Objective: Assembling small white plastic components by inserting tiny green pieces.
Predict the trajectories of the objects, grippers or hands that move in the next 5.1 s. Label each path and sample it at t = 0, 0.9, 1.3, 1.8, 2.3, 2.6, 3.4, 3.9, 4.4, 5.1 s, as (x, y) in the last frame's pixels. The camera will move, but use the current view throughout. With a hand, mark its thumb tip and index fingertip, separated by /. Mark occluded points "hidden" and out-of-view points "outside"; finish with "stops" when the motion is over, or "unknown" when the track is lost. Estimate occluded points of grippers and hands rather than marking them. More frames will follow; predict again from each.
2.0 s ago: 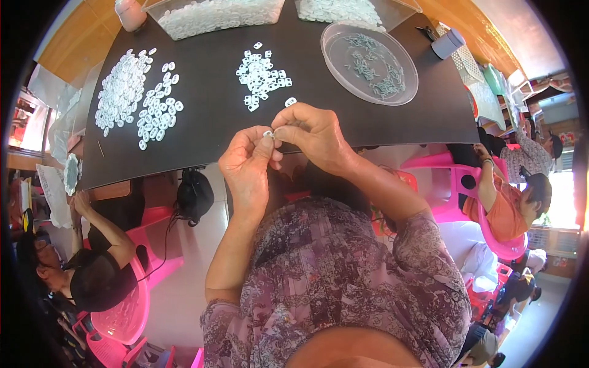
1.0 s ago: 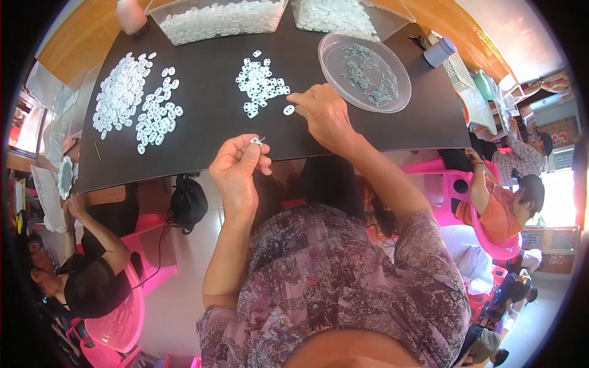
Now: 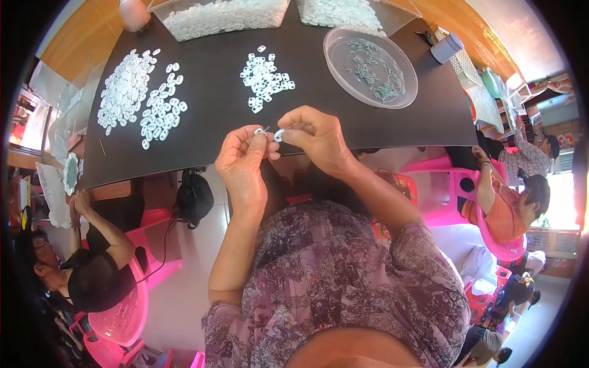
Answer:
white rectangular two-hole plastic piece: (260, 132) (259, 138) (263, 141) (263, 141) (263, 142) (265, 139) (272, 141) (277, 143) stops
white oval two-hole plastic cap: (279, 135) (278, 130) (275, 128) (270, 130) (267, 133) (265, 134) (272, 136) (278, 138) stops
right hand: (285, 136)/(283, 128) (284, 128)/(279, 122) (283, 125)/(277, 122) (278, 127)/(273, 124) (276, 130)/(272, 128) (279, 134)/(271, 130) (279, 146)/(275, 127) (282, 151)/(282, 135) (283, 150)/(284, 130) (280, 152)/(280, 129)

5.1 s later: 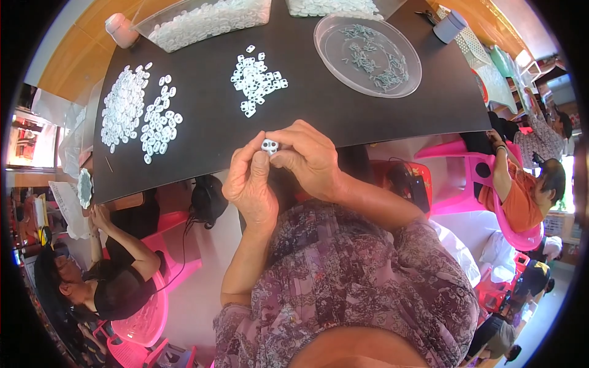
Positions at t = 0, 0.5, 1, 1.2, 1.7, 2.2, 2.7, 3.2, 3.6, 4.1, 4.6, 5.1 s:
white rectangular two-hole plastic piece: (271, 150) (269, 151) (267, 152) (265, 148) (338, 27) hidden hidden hidden hidden hidden hidden hidden
white oval two-hole plastic cap: (270, 144) (269, 147) (267, 150) (265, 146) (337, 26) hidden hidden hidden hidden hidden hidden hidden
left hand: (264, 151)/(260, 135) (262, 155)/(259, 140) (259, 155)/(260, 144) (259, 153)/(256, 140) (157, 164)/(142, 155) (167, 137)/(160, 129) (184, 134)/(177, 124) (239, 120)/(235, 108) (252, 123)/(253, 114) (251, 132)/(245, 111) (251, 123)/(252, 123) (258, 133)/(258, 130)
right hand: (274, 156)/(270, 134) (273, 155)/(270, 136) (273, 154)/(269, 140) (271, 151)/(266, 138) (342, 31)/(340, 17) outside outside (290, 86)/(287, 82) (277, 118)/(273, 111) (263, 124)/(263, 122) (271, 123)/(271, 126) (349, 57)/(349, 56)

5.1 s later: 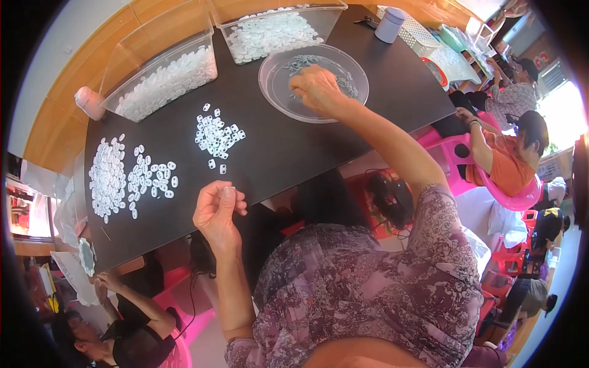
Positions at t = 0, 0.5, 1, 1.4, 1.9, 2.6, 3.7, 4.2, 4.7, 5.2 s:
white rectangular two-hole plastic piece: (229, 188) (226, 193) (225, 191) (234, 188) (233, 193) (231, 197) (218, 202) (195, 209) (189, 214) (187, 216)
tiny green pin: hidden hidden hidden (264, 134) (238, 189) (237, 194) hidden (197, 204) (192, 209) (189, 211)
left hand: (227, 186)/(227, 183) (224, 191)/(224, 186) (226, 191)/(226, 184) (233, 188)/(235, 183) (232, 193)/(235, 187) (230, 196)/(234, 191) (218, 200)/(222, 197) (192, 210)/(195, 204) (187, 216)/(188, 210) unknown
right hand: (296, 90)/(296, 90) (294, 94)/(296, 90) (294, 90)/(292, 86) (271, 133)/(269, 128) (243, 185)/(240, 177) (239, 193)/(237, 184) (224, 199)/(228, 195) (190, 174)/(181, 172) (189, 175)/(183, 176) (187, 180)/(183, 176)

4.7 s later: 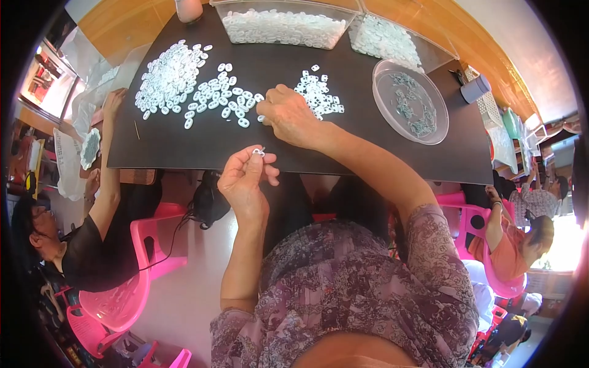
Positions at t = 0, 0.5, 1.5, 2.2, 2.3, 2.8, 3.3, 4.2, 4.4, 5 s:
white rectangular two-hole plastic piece: (258, 152) (254, 152) (246, 153) (275, 143) (284, 144) (299, 149) (308, 151) stops
tiny green pin: (263, 148) (259, 149) (251, 149) (281, 141) (290, 143) (305, 147) (314, 148) (312, 150) hidden hidden
white oval two-hole plastic cap: hidden (253, 120) (258, 126) (292, 144) (298, 142) (313, 143) (320, 140) (315, 144) (314, 145) (312, 150)
right hand: (268, 117)/(264, 115) (265, 121)/(262, 115) (265, 124)/(267, 121) (297, 148)/(294, 143) (303, 144)/(298, 145) (318, 142)/(312, 142) (326, 140)/(319, 136) (321, 145)/(317, 141) (321, 146)/(317, 143) (322, 152)/(315, 144)

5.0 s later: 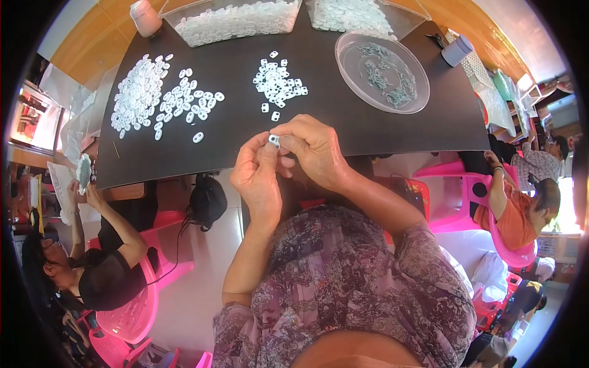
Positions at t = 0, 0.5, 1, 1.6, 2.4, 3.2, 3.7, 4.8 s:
white rectangular two-hole plastic piece: (273, 144) (278, 144) (283, 142) (286, 140) (290, 142) (297, 142) (295, 141) (287, 143)
white oval two-hole plastic cap: (274, 139) (277, 138) (282, 138) (286, 135) (291, 137) (297, 137) (295, 135) (287, 139)
left hand: (270, 144)/(271, 134) (269, 141)/(269, 132) (273, 140)/(276, 134) (276, 138)/(279, 132) (283, 139)/(284, 129) (294, 140)/(289, 126) (288, 139)/(285, 125) (278, 144)/(278, 134)
right hand: (286, 139)/(278, 133) (285, 149)/(278, 131) (290, 145)/(286, 129) (293, 145)/(292, 137) (293, 148)/(299, 129) (304, 147)/(305, 133) (297, 149)/(300, 128) (291, 150)/(292, 128)

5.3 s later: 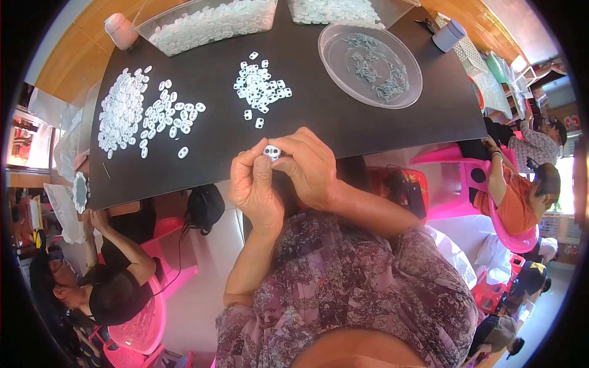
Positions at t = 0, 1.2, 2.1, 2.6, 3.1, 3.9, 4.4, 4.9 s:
white rectangular two-hole plastic piece: (248, 115) (248, 115) (248, 115) (248, 124) (249, 134) (259, 141) (264, 148) (263, 153)
left hand: (261, 158)/(262, 146) (254, 159)/(249, 140) (244, 119)/(243, 107) (243, 118)/(241, 114) (240, 131)/(243, 131) (257, 140)/(260, 133) (262, 147)/(265, 142) (265, 152)/(268, 148)
right hand: (276, 161)/(275, 141) (271, 154)/(268, 143) outside (347, 20)/(345, 14) (348, 70)/(353, 69) (310, 106)/(306, 99) (277, 145)/(275, 139) (272, 151)/(272, 144)

